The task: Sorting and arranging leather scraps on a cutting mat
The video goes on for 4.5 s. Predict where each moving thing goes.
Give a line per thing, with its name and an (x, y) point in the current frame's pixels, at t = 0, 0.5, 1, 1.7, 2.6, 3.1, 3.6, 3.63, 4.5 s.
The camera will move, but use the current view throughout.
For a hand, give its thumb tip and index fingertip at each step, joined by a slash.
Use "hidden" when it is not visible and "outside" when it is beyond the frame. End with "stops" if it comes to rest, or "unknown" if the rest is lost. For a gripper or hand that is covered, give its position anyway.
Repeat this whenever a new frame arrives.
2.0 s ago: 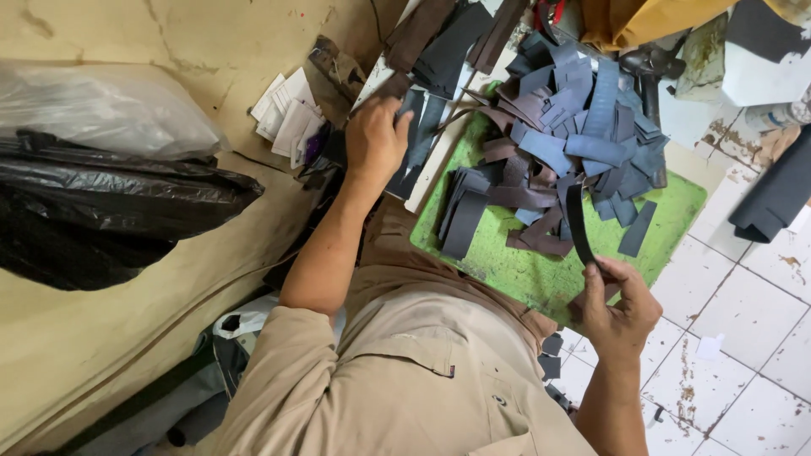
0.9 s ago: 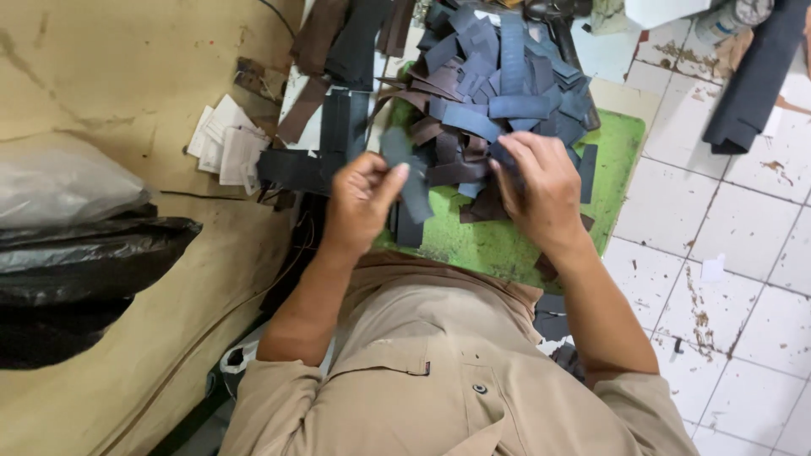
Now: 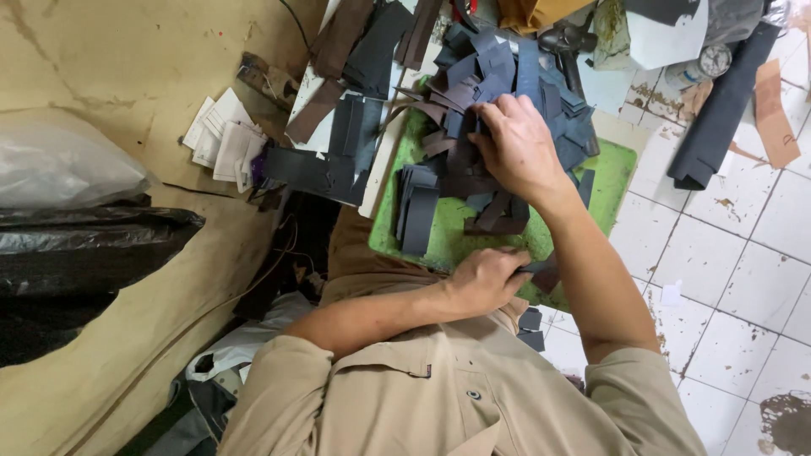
short blue-gray leather strip: (535, 267) (537, 250) (513, 278) stops
black leather strip: (479, 124) (563, 116) (564, 154) (528, 209) (531, 212) (528, 200) (496, 204) (495, 204) (478, 206)
dark gray leather strip: hidden hidden hidden (513, 178) (499, 194) (488, 204) (476, 197) (476, 199) (458, 201)
left hand: (529, 277)/(529, 266) (531, 271)/(526, 257) (504, 200)/(502, 178) (505, 185)/(507, 180) (492, 192)/(493, 189) (485, 189)/(491, 187) (477, 186)/(477, 173) (476, 186)/(476, 173) (456, 197)/(456, 187)
right hand: (477, 139)/(476, 112) (570, 118)/(571, 118) (558, 163)/(560, 149) (533, 201)/(536, 200) (540, 201)/(539, 204) (530, 189)/(530, 184) (500, 192)/(502, 185) (499, 191)/(502, 184) (482, 193)/(481, 192)

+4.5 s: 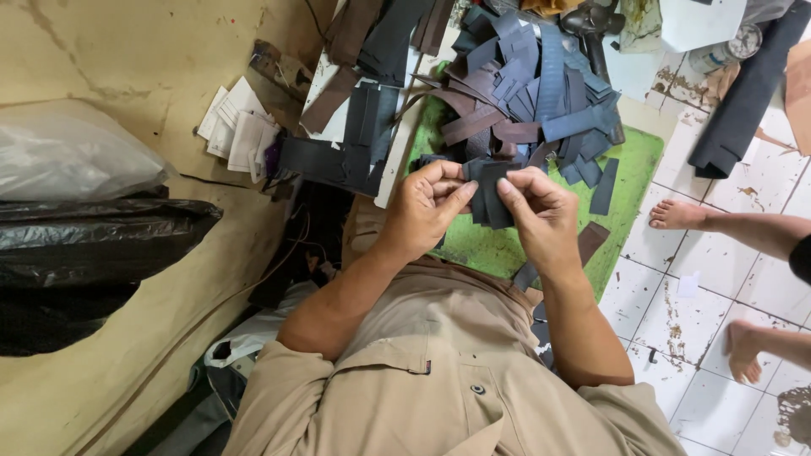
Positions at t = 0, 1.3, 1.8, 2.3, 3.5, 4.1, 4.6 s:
black leather strip: (498, 195) (500, 191) (480, 202) (510, 200) (546, 201) hidden hidden
dark gray leather strip: (476, 190) (471, 175) (466, 174) (389, 146) hidden hidden hidden
left hand: (475, 186)/(475, 176) (456, 175)/(465, 171) (464, 182)/(468, 172) (388, 144)/(381, 126) (448, 183)/(437, 159) (362, 115)/(356, 111) (381, 122)/(367, 110)
right hand: (502, 181)/(501, 181) (518, 181)/(516, 173) (480, 182)/(478, 169) (498, 189)/(499, 171) (542, 196)/(545, 189) (567, 187)/(565, 177) (517, 186)/(533, 172)

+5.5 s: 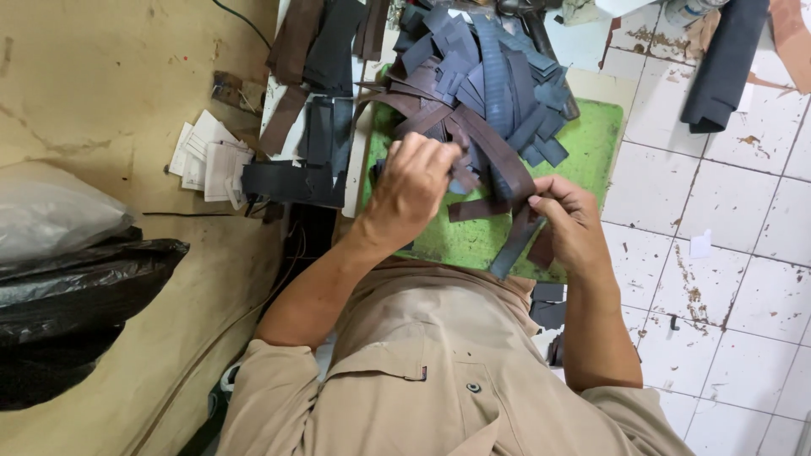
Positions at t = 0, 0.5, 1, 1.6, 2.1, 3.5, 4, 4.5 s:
curved brown leather scrap: (504, 162) (547, 189) (648, 178) (677, 185) (674, 185) (600, 171) (610, 179) (563, 163)
short brown leather strip: (464, 174) (484, 217) (548, 198) (574, 187) (393, 104) (243, 36) hidden hidden
left hand: (450, 173)/(454, 164) (488, 199)/(494, 195) (550, 207)/(527, 214) (569, 191)/(552, 196) (386, 70)/(393, 69) (260, 33)/(256, 44) unknown
right hand: (533, 197)/(522, 192) (562, 204)/(557, 180) (655, 198)/(655, 186) (685, 204)/(692, 190) (690, 197)/(696, 182) (622, 188)/(621, 170) (628, 196)/(628, 174) (585, 186)/(586, 156)

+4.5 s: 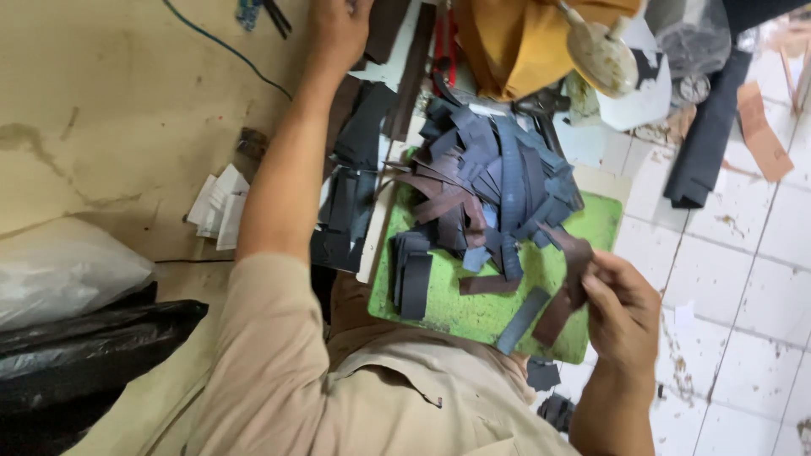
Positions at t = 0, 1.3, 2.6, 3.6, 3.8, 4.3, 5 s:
curved brown leather scrap: (574, 260) (403, 42) hidden hidden hidden hidden hidden
long blue textured leather strip: (512, 184) (512, 184) (560, 250) (585, 284) (592, 280) (604, 250) (582, 225)
right hand: (592, 281)/(593, 254) (505, 305)/(494, 289) (562, 258)/(574, 243) (615, 271)/(630, 265) (625, 263)/(640, 260) (636, 215)/(651, 203) (567, 199)/(573, 183)

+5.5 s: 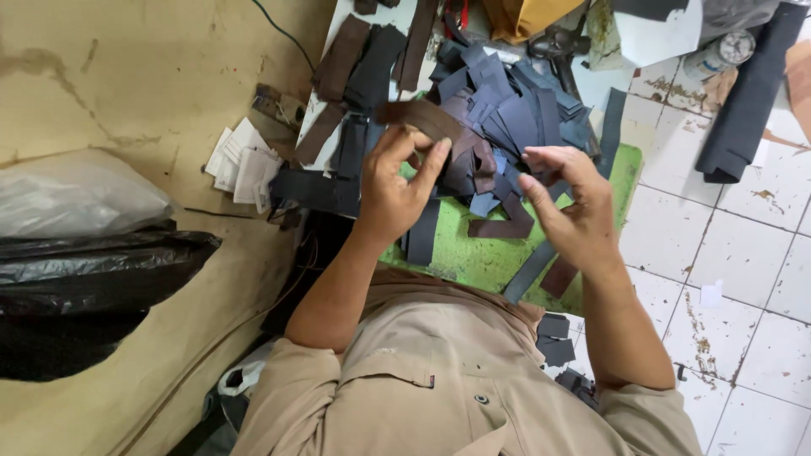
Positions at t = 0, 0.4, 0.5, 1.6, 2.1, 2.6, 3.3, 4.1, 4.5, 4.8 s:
long brown leather strip: (424, 120) (470, 173) (464, 165) (395, 90) (418, 32) (409, 55) stops
bunch of blue-gray leather strips: hidden hidden hidden hidden hidden hidden (537, 108) (545, 163) (515, 231) (518, 242)
left hand: (446, 141)/(438, 148) (452, 156)/(450, 146) (447, 147)/(442, 136) (390, 43)/(388, 54) outside outside (464, 174)/(463, 161) (478, 202)/(477, 187) (498, 228)/(497, 225) (505, 243)/(500, 236)
right hand: (519, 175)/(524, 151) (473, 209)/(471, 207) (472, 213)/(470, 213) (459, 237)/(444, 248) (473, 250)/(461, 251) (471, 250)/(464, 249) (497, 150)/(520, 113) (550, 168)/(551, 147) (532, 224)/(524, 205) (519, 250)/(518, 222)

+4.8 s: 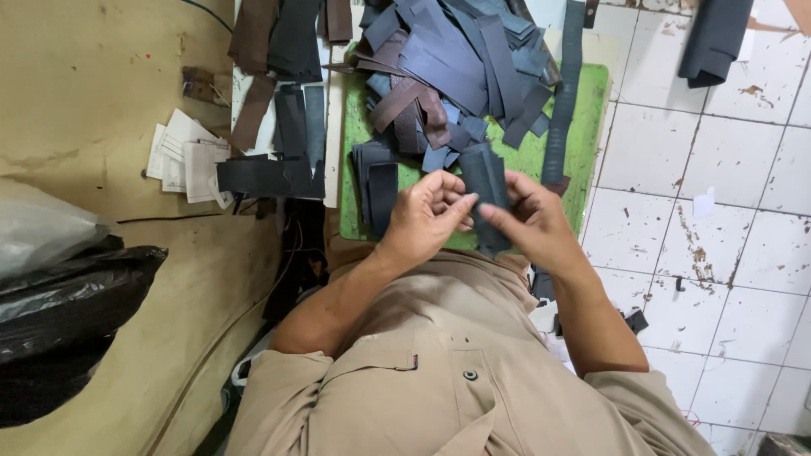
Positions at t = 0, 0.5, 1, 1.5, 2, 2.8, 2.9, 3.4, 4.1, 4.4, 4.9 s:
bunch of blue-gray leather strips: (485, 196) (487, 208) (504, 213) (506, 216) (498, 217) (496, 219) (486, 222) (472, 225) (470, 217) (467, 222) (482, 219)
small stack of blue-gray leather strips: (314, 120) (314, 120) (314, 120) (314, 120) (314, 120) (314, 120) (314, 120) (314, 120) (304, 110) (340, 146) hidden
left hand: (472, 199)/(467, 192) (474, 213)/(482, 173) (484, 219)/(493, 190) (493, 241)/(488, 221) (495, 237)/(482, 224) (467, 218)/(468, 221) (473, 231)/(468, 221) (315, 118)/(300, 97) (303, 101)/(301, 86) (344, 141)/(355, 131) (488, 214)/(481, 191)
right hand: (487, 205)/(482, 174) (505, 225)/(504, 201) (524, 218)/(522, 202) (517, 197)/(519, 175) (510, 200)/(514, 193) (511, 226)/(509, 208) (495, 231)/(495, 213) (476, 251)/(481, 211) (485, 222)/(484, 210) (485, 222)/(484, 212) (485, 225)/(485, 218)

